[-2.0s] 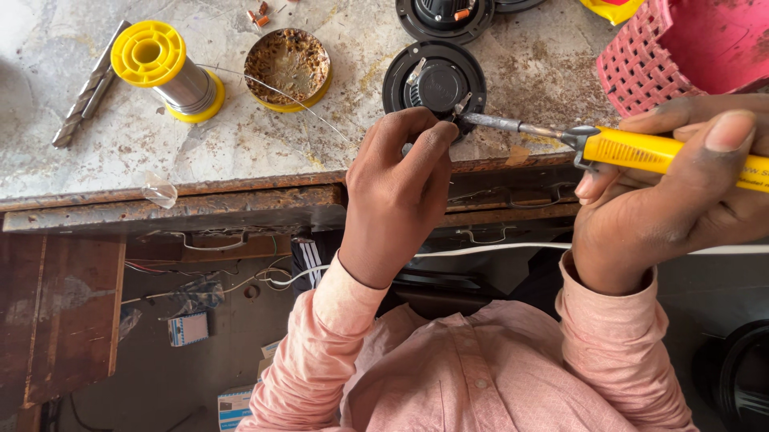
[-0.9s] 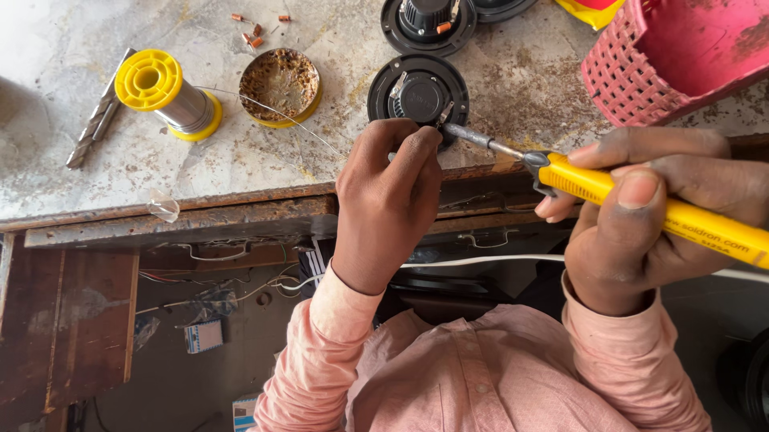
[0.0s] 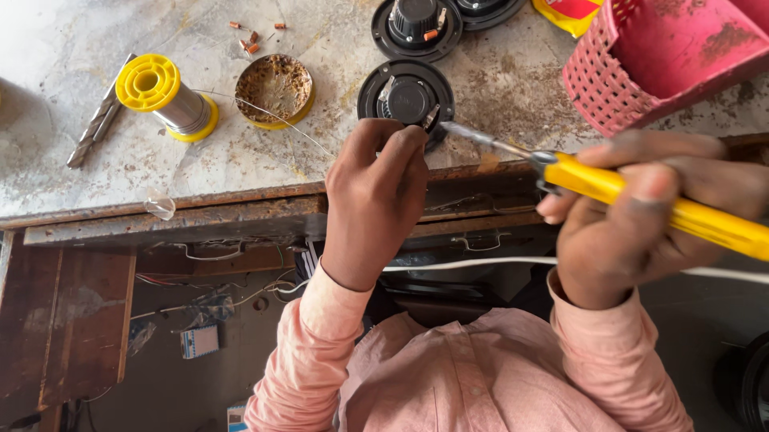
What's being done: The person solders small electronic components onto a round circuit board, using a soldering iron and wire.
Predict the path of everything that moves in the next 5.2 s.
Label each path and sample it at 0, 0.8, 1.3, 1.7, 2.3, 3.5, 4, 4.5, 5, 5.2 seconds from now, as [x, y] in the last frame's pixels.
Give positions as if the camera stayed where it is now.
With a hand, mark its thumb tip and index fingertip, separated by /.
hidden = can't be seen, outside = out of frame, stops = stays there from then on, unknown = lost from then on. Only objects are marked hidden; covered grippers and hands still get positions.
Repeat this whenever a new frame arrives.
yellow soldering iron: [591, 182] [577, 198] [678, 210] [581, 200] [598, 192] stops
round black tweeter speaker: [406, 102] [407, 104] [414, 100] [414, 102] [409, 102] [434, 51] outside stops
round black tweeter speaker: hidden hidden hidden hidden hidden hidden hidden outside outside [402, 112]
left hand: [414, 153]/[421, 134] [418, 154]/[422, 135] [418, 149]/[424, 134] [418, 147]/[424, 134] [417, 143]/[423, 129] [443, 65]/[417, 29] outside outside outside [403, 138]/[415, 77]
right hand: [649, 175]/[648, 169] [620, 186]/[640, 171] [724, 181]/[714, 199] [616, 200]/[603, 206] [464, 102]/[466, 83] [515, 36]/[510, 44] [527, 49]/[521, 61] [563, 56]/[559, 54] [557, 32]/[547, 53] [519, 39]/[517, 60]

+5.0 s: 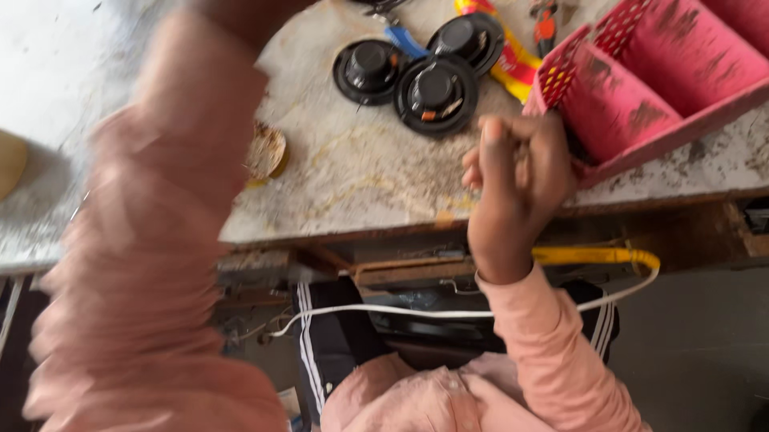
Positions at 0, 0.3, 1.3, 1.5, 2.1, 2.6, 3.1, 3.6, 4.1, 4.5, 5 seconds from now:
yellow soldering iron: [555, 256] [555, 256] [555, 256] [555, 256] [555, 256] [555, 256] [555, 256] [555, 256] [555, 256] [542, 269] [637, 245]
round black tweeter speaker: [465, 43] [465, 43] [480, 34] [468, 55] [431, 122] [382, 208] [365, 186] [364, 195] stops
round black tweeter speaker: [399, 77] [361, 190] [377, 157] [377, 157] [370, 116] [425, 99] [419, 103] stops
thin silver solder wire: [223, 210] [223, 210] [223, 210] [223, 210] [223, 210] [223, 210] hidden hidden hidden hidden [215, 152]
left hand: [366, 88]/[366, 36] [364, 212]/[372, 161] [482, 39]/outside unknown
right hand: [494, 127]/[490, 142] [463, 131]/[464, 146] [487, 120]/[487, 132] [471, 123]/[467, 129] [365, 142]/[351, 129] [436, 153]/[435, 126] [401, 193]/[399, 163] [444, 174]/[441, 166] [564, 256]/[560, 246] [564, 262]/[559, 260] [705, 275]/[671, 249]

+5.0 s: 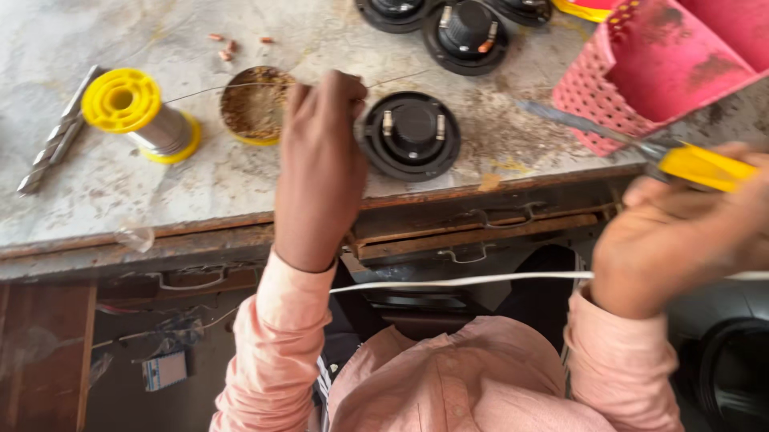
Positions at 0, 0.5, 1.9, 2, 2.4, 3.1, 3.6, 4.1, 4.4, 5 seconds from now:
yellow soldering iron: [703, 166] [591, 144] [578, 140] [577, 140] [628, 147] [635, 177] [631, 177] [616, 178] [604, 190] [590, 189]
round black tweeter speaker: [411, 136] [411, 136] [411, 136] [411, 136] [411, 136] [420, 127] [410, 114] stops
thin silver solder wire: [246, 84] [261, 84] [253, 90] [251, 91] [266, 89] stops
small orange capacitor: hidden hidden hidden hidden [419, 142] [450, 168] [434, 160] [420, 152] stops
left hand: [348, 112]/[359, 97] [360, 101]/[364, 98] [360, 106]/[362, 104] [359, 107]/[360, 103] [399, 149]/[396, 145] [442, 175]/[438, 166] [438, 171]/[427, 162] [419, 151]/[405, 149] stops
right hand: [766, 190]/[722, 174] [620, 144]/[629, 149] [599, 137]/[610, 146] [601, 136]/[612, 146] [660, 163]/[669, 158] [673, 183]/[672, 176] [667, 185]/[673, 180] [649, 195]/[650, 186] [646, 194]/[639, 194] [621, 185]/[645, 184]

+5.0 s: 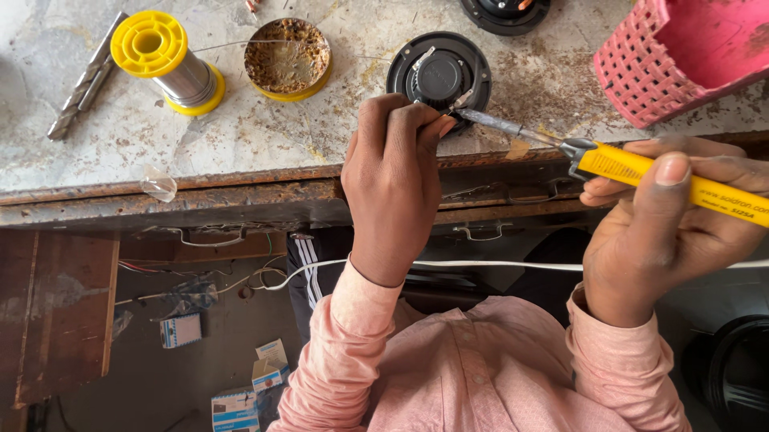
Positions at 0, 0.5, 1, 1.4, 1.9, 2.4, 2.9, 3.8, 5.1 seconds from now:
yellow soldering iron: [627, 168] [628, 130] [608, 77] [620, 93] [626, 92] [678, 130] [634, 199] stops
round black tweeter speaker: [439, 79] [439, 79] [439, 79] [439, 79] [439, 79] [439, 79] [439, 79] [439, 79] [498, 40]
small orange capacitor: [445, 118] [448, 115] [449, 114] [447, 107] [447, 103] [447, 106] [451, 101] [458, 104] hidden
left hand: [445, 118]/[430, 115] [446, 114]/[431, 117] [451, 115]/[433, 119] [448, 110]/[430, 114] [448, 107]/[430, 111] [448, 109]/[430, 113] [452, 101]/[429, 115] [456, 102]/[438, 109] [439, 79]/[441, 32]
right hand: [666, 164]/[688, 166] [677, 124]/[693, 121] [641, 53]/[682, 43] [667, 68]/[707, 57] [687, 74]/[718, 69] [767, 140]/[747, 140] [679, 185]/[673, 187] [528, 32]/[526, 61] [529, 68]/[528, 41]

